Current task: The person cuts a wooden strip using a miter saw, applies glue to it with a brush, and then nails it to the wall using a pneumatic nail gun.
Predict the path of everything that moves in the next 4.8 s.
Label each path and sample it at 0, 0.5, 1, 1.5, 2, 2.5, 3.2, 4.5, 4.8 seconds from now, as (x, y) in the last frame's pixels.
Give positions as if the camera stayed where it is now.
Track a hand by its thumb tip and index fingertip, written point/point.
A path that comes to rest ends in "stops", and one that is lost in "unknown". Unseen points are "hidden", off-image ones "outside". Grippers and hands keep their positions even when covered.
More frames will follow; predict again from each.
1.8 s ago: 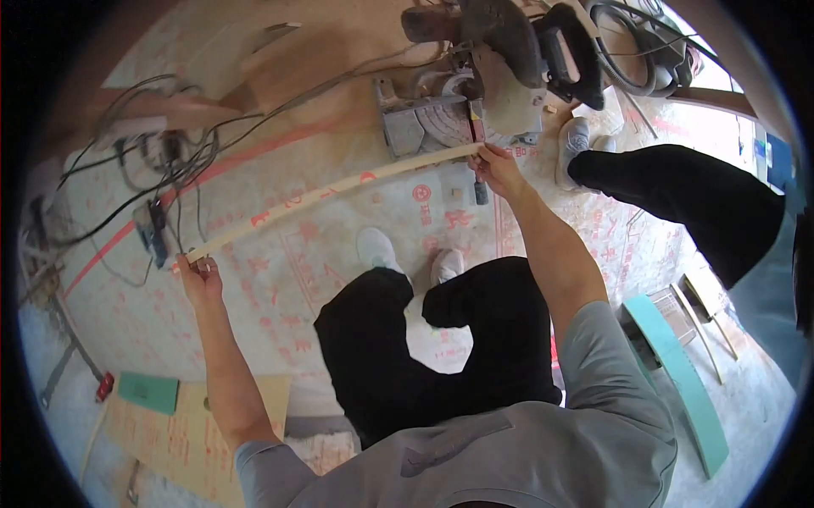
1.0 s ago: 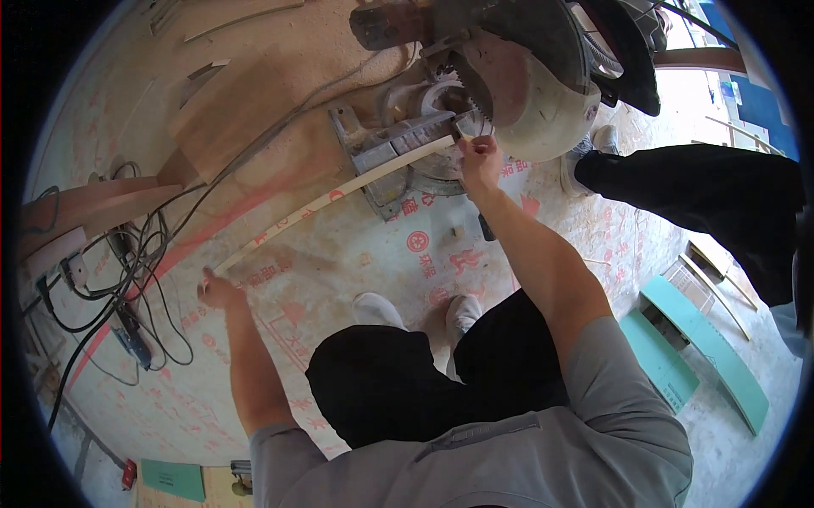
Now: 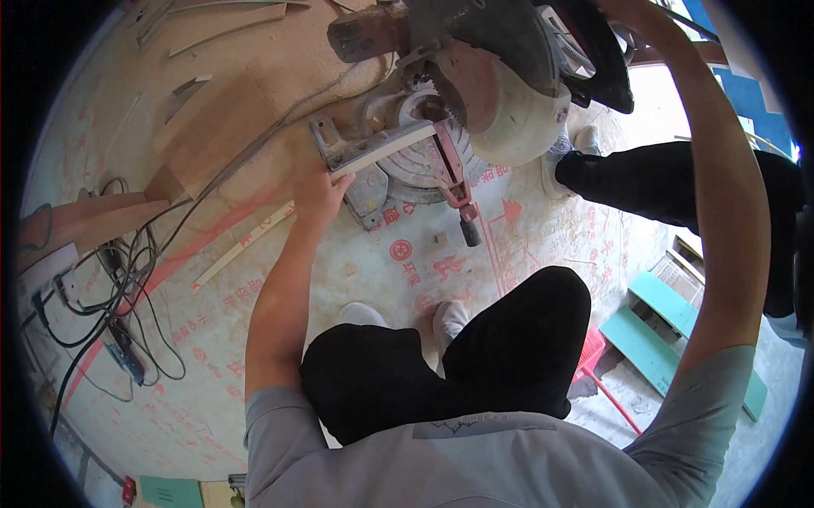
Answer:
kerfed wooden strip: (309, 196) (306, 197) (301, 196) (301, 197) (301, 198) (306, 192) (304, 231) (467, 362) (564, 398)
miter saw head with black handle: (519, 70) (498, 108) (485, 135) (484, 135) (480, 136) (478, 133) (519, 80) (552, 58) (552, 58)
left hand: (353, 178)/(336, 179) (347, 177)/(322, 177) (348, 176)/(321, 171) (348, 177)/(321, 170) (348, 177)/(321, 175) (350, 174)/(326, 169) (340, 225)/(334, 218) (327, 330)/(325, 329) (344, 413)/(332, 401)
right hand: outside (578, 59)/(562, 66) (589, 131)/(559, 120) (588, 132)/(560, 119) (585, 137)/(557, 125) (578, 153)/(553, 137) (590, 29)/(593, 12) (602, 483)/(622, 471) unknown

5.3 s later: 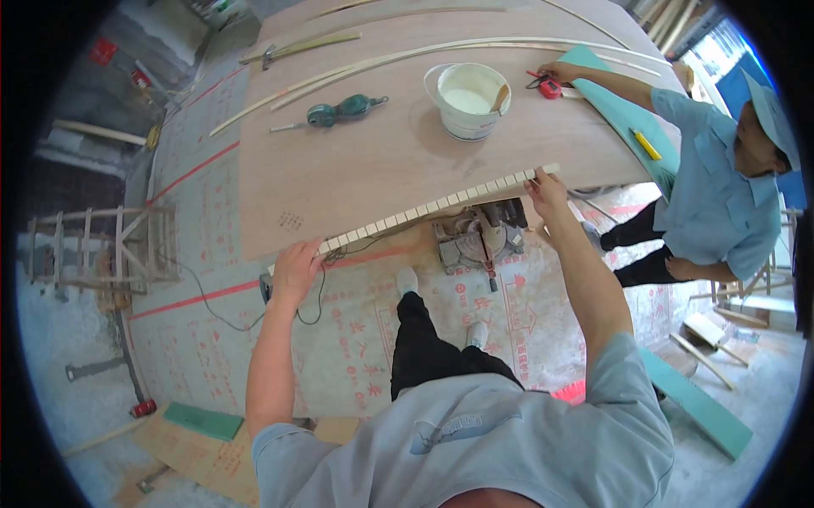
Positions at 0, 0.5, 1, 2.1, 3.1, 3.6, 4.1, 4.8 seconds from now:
kerfed wooden strip: (413, 213) (443, 205) stops
glue brush with yellow handle: (499, 99) (499, 99) (499, 103) (483, 90) (500, 103) (498, 95) (541, 188) (550, 194)
left hand: (321, 259)/(317, 240) (339, 234)/(342, 218) (341, 231)/(347, 216) (389, 247)/(391, 220) (396, 235)/(395, 202) (394, 237)/(393, 205) (399, 240)/(403, 203) (444, 240)/(448, 202)
right hand: (535, 167)/(534, 168) (557, 154)/(579, 160) (497, 115)/(503, 101) (491, 80)/(497, 88) (533, 125)/(513, 125) (514, 124)/(510, 121) (559, 210)/(554, 203) (549, 211)/(548, 206)

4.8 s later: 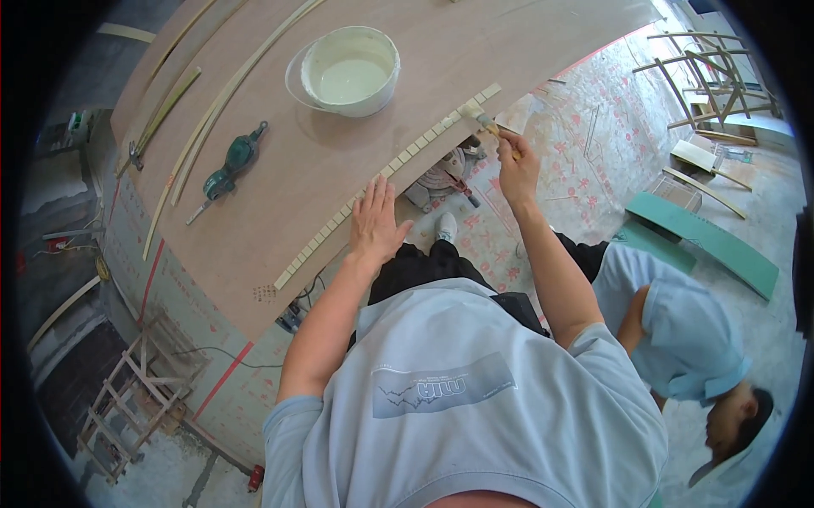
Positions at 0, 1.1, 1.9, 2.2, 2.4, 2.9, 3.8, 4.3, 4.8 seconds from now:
glue brush with yellow handle: (492, 128) (517, 97) (494, 118) (532, 97) (495, 112) (473, 134) (361, 65) (390, 60) (384, 70)
left hand: (407, 223)/(389, 184) (403, 226)/(386, 184) (399, 228)/(386, 186) (399, 228)/(386, 186) (398, 229)/(385, 187) (399, 228)/(384, 187) (401, 227)/(393, 195) (384, 235)/(379, 205) (341, 243)/(326, 220)
right hand: (498, 143)/(495, 136) (523, 109)/(521, 106) (510, 148)/(497, 131) (537, 121)/(527, 104) (522, 131)/(508, 117) (499, 155)/(482, 140) (367, 63)/(371, 56) (418, 43)/(425, 60) (416, 85)/(413, 81)

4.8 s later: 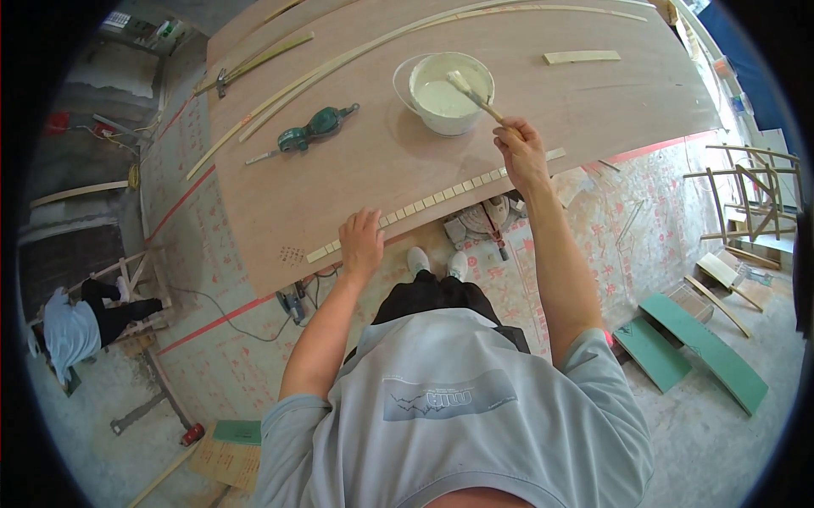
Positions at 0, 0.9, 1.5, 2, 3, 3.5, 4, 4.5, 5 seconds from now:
glue brush with yellow handle: (481, 102) (494, 206) (511, 195) (522, 193) (554, 181) (538, 144) (467, 66) (460, 93) (492, 87)
left hand: (383, 237)/(378, 212) (409, 241)/(408, 210) (411, 246)/(409, 211) (411, 248)/(410, 212) (412, 251)/(410, 210) (419, 250)/(411, 213) (401, 253)/(393, 257) (418, 258)/(419, 248) (427, 250)/(431, 238)
right hand: (502, 125)/(501, 120) (503, 223)/(503, 216) (510, 212)/(513, 205) (516, 209)/(517, 203) (556, 190)/(556, 187) (552, 158)/(550, 152) (484, 67)/(489, 66) (462, 86)/(472, 90) (519, 84)/(516, 99)

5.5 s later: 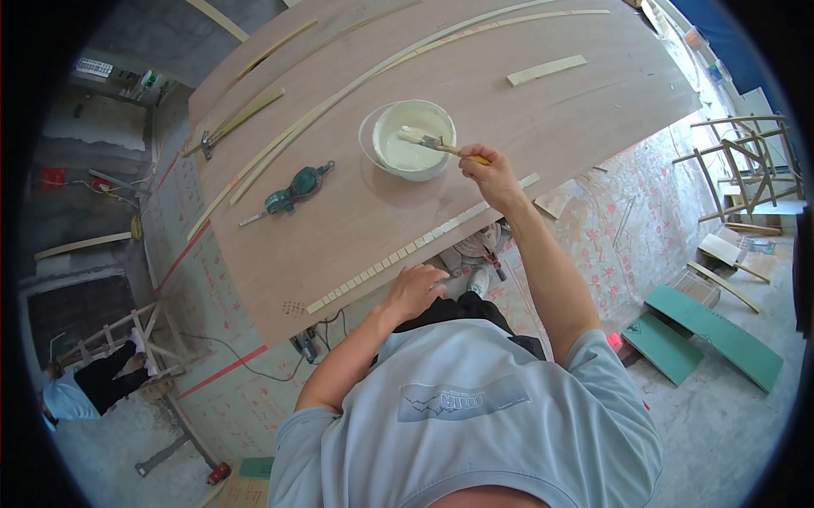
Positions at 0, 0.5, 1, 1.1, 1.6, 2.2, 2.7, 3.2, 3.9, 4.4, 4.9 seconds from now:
kerfed wooden strip: (424, 240) (424, 240) (430, 223) (434, 216) (441, 226) (436, 228) (436, 229) (436, 231) (430, 232) (418, 239) (415, 238)
glue brush with yellow handle: (440, 146) (480, 128) (601, 208) (599, 209) (585, 183) (584, 182) (584, 179) (576, 194) (592, 220) (551, 208) (529, 222)
left hand: (442, 290)/(445, 278) (477, 237)/(478, 219) (510, 190)/(508, 182) (513, 193)/(512, 183) (516, 202)/(519, 190) (518, 201)/(518, 190) (517, 203)/(517, 190) (517, 205)/(518, 193) (514, 201)/(514, 189) (437, 244)/(433, 226) (363, 277)/(354, 258)
right hand: (463, 156)/(460, 153) (523, 141)/(510, 149) (624, 218)/(616, 215) (620, 214)/(610, 212) (593, 179)/(588, 182) (597, 176)/(589, 180) (601, 170)/(591, 178) (597, 183)/(590, 191) (613, 218)/(607, 222) (557, 213)/(550, 212) (542, 226)/(538, 225)

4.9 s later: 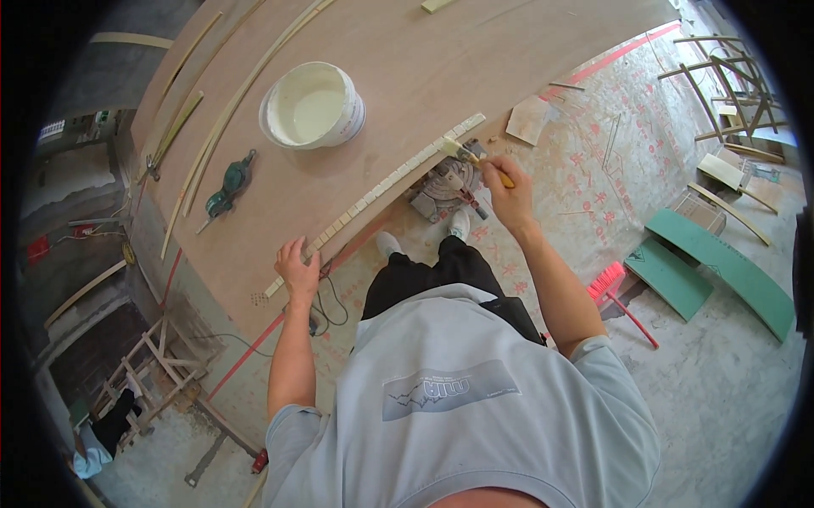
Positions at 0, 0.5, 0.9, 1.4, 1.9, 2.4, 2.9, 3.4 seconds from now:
kerfed wooden strip: (371, 196) (373, 200) (376, 200) (374, 198) (373, 195) (366, 201) (351, 216) (345, 221)
glue brush with yellow handle: (476, 160) (508, 139) (532, 125) (524, 131) (515, 127) (484, 150) (384, 217) (320, 226)
left hand: (317, 253)/(304, 236) (316, 257)/(307, 244) (318, 258)/(310, 248) (313, 259)/(307, 250) (311, 255)/(305, 246) (301, 271)/(291, 257) (299, 268)/(295, 263) (299, 270)/(295, 264)
right hand: (492, 163)/(488, 162) (522, 145)/(516, 144) (545, 131)/(537, 132) (537, 141)/(529, 139) (524, 136)/(517, 133) (495, 159)/(491, 153) (393, 224)/(390, 221) (335, 243)/(335, 234)

